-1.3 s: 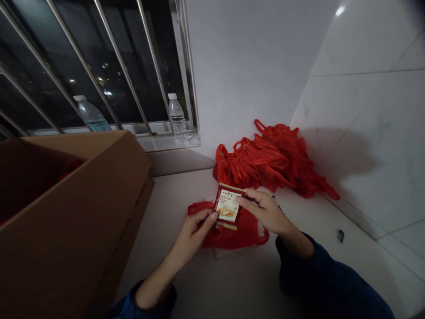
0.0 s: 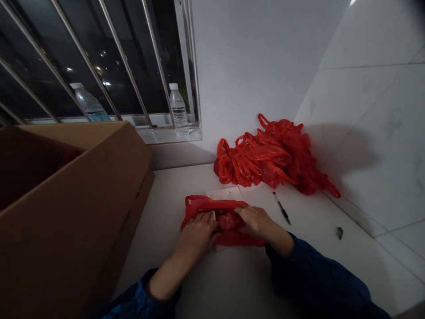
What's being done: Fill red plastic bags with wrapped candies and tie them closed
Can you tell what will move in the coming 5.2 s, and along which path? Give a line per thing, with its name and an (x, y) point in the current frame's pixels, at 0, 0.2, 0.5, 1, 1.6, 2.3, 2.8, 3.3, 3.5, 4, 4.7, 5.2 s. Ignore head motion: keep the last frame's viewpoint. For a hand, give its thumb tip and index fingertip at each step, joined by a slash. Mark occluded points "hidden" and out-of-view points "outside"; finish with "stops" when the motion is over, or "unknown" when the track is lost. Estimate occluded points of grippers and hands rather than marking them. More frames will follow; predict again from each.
red plastic bag: (224, 226) (224, 225) (224, 226) (225, 227) (230, 230) (230, 230) (230, 230) (226, 225) (225, 224) (225, 225) (231, 232) (231, 232)
dark red candy with white print: hidden hidden hidden (225, 206) (226, 205) (224, 207) (225, 226) stops
shiny red snack packet: (228, 221) (228, 221) (228, 221) (228, 221) hidden hidden hidden hidden hidden (233, 215) (225, 211) (221, 204)
left hand: (218, 235)/(221, 228) (216, 235)/(218, 228) (217, 239)/(220, 231) (214, 237)/(219, 228) (221, 213)/(217, 215) (217, 212)/(212, 219) (212, 214)/(214, 206) (218, 237)/(226, 221) (221, 234)/(228, 220) (219, 236)/(227, 225) (224, 217)/(222, 211) (218, 208)/(217, 203)
right hand: (237, 229)/(234, 216) (233, 221)/(236, 215) (227, 215)/(225, 204) (226, 208)/(223, 206) (240, 202)/(238, 194) (232, 207)/(227, 211) (230, 210)/(228, 209) (245, 209)/(240, 211) (242, 213)/(238, 211) (231, 229)/(230, 213) (234, 204)/(233, 208) (236, 201)/(236, 212)

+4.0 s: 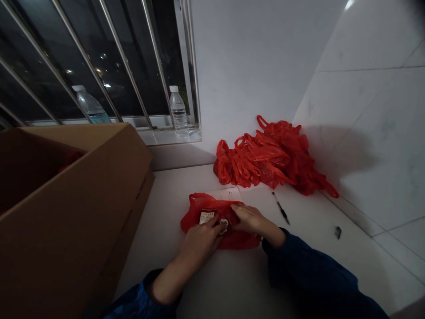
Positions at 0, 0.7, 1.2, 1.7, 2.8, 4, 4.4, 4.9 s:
shiny red snack packet: (233, 215) (225, 210) (220, 203) (228, 204) (221, 224) stops
red and gold wrapped candy: hidden hidden hidden hidden (240, 214) (226, 211) (245, 217) (245, 217)
left hand: (219, 235)/(227, 225) (224, 216)/(222, 211) (218, 208)/(217, 203) (211, 206)/(206, 188) (221, 236)/(224, 234) (213, 204)/(215, 213) (199, 203)/(196, 190) (193, 207)/(198, 190)
right hand: (231, 229)/(230, 213) (234, 204)/(233, 208) (235, 200)/(235, 212) (235, 202)/(231, 197) (243, 210)/(243, 211) (230, 209)/(226, 212) (261, 210)/(268, 210) (260, 216)/(251, 210)

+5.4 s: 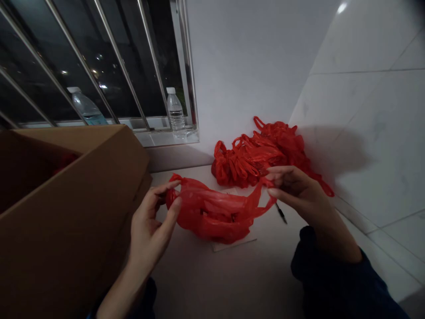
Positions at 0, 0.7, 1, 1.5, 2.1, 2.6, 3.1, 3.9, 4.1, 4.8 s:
red plastic bag: (219, 215) (231, 221) (223, 217) (226, 228) (224, 224) (220, 222) (212, 218) stops
left hand: (180, 200)/(176, 182) (165, 165)/(162, 155) (182, 170)/(185, 160) (221, 193)/(227, 188) (218, 184)/(221, 180) (211, 183)/(211, 182) (194, 180)/(191, 175) (212, 202)/(212, 194) (210, 206)/(213, 194) (212, 211)/(212, 199)
right hand: (269, 193)/(267, 176) (293, 151)/(280, 154) (256, 165)/(254, 156) (222, 184)/(216, 184) (228, 191)/(225, 192) (237, 195)/(241, 198) (253, 199)/(255, 207) (222, 206)/(214, 191) (217, 214)/(214, 194) (216, 212)/(213, 200)

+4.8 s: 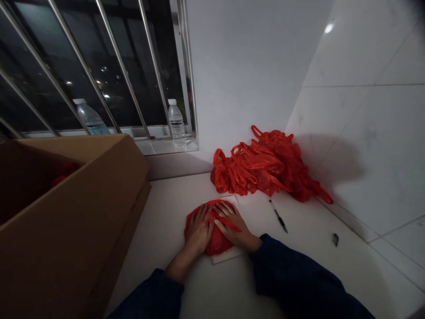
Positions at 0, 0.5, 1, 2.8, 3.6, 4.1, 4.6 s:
red plastic bag: (214, 229) (214, 229) (229, 222) hidden hidden hidden hidden
red plastic bag: (222, 173) (222, 173) (222, 173) (222, 173) (222, 172) (222, 188) (225, 212)
left hand: (212, 221)/(212, 207) (209, 215)/(212, 208) (240, 184)/(239, 186) unknown
right hand: (216, 221)/(213, 209) (219, 218)/(213, 209) (242, 194)/(242, 197) (250, 207)/(253, 216) (213, 177)/(218, 168) (232, 175)/(225, 171) (234, 199)/(229, 195)

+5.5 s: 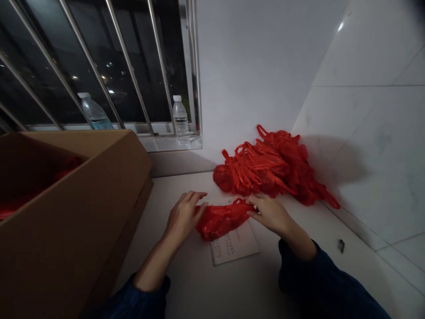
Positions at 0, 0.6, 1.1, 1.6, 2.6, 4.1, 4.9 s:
red plastic bag: (222, 220) (223, 211) (231, 218) (227, 227) (227, 230) (228, 236) (228, 236)
red candy with white label: hidden hidden hidden hidden (218, 222) (226, 213) (227, 212)
left hand: (205, 205)/(208, 197) (197, 198)/(199, 195) (208, 218)/(213, 221) (223, 230)/(219, 238) (210, 241)/(210, 215) (222, 210)/(223, 217) (219, 206)/(219, 220)
right hand: (250, 210)/(249, 206) (253, 198)/(254, 202) (260, 202)/(267, 176) (238, 226)/(236, 215) (245, 234)/(236, 209) (234, 205)/(229, 208) (234, 206)/(233, 212)

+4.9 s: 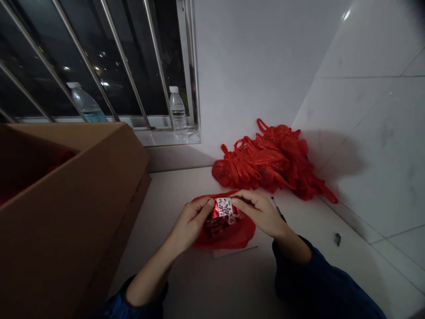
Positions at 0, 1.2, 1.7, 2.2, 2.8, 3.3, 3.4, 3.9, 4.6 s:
red candy with white label: (224, 207) (223, 201) (224, 207) (214, 220) hidden hidden hidden hidden hidden
small dark red wrapped candy: hidden hidden hidden hidden (242, 214) (246, 212) (248, 211) (235, 205) (233, 207)
left hand: (217, 201)/(217, 215) (223, 208)/(225, 206) (221, 208)/(222, 212) (208, 212)/(208, 212) (225, 237)/(230, 232) (223, 235)/(229, 230) (223, 234)/(229, 229) (224, 217)/(222, 211) (224, 213)/(221, 216)
right hand: (232, 201)/(231, 207) (231, 202)/(234, 216) (228, 203)/(232, 210) (235, 208)/(228, 209) (244, 216)/(240, 209) (247, 218)/(244, 212) (248, 217)/(244, 210) (234, 203)/(230, 204) (239, 212)/(231, 199)

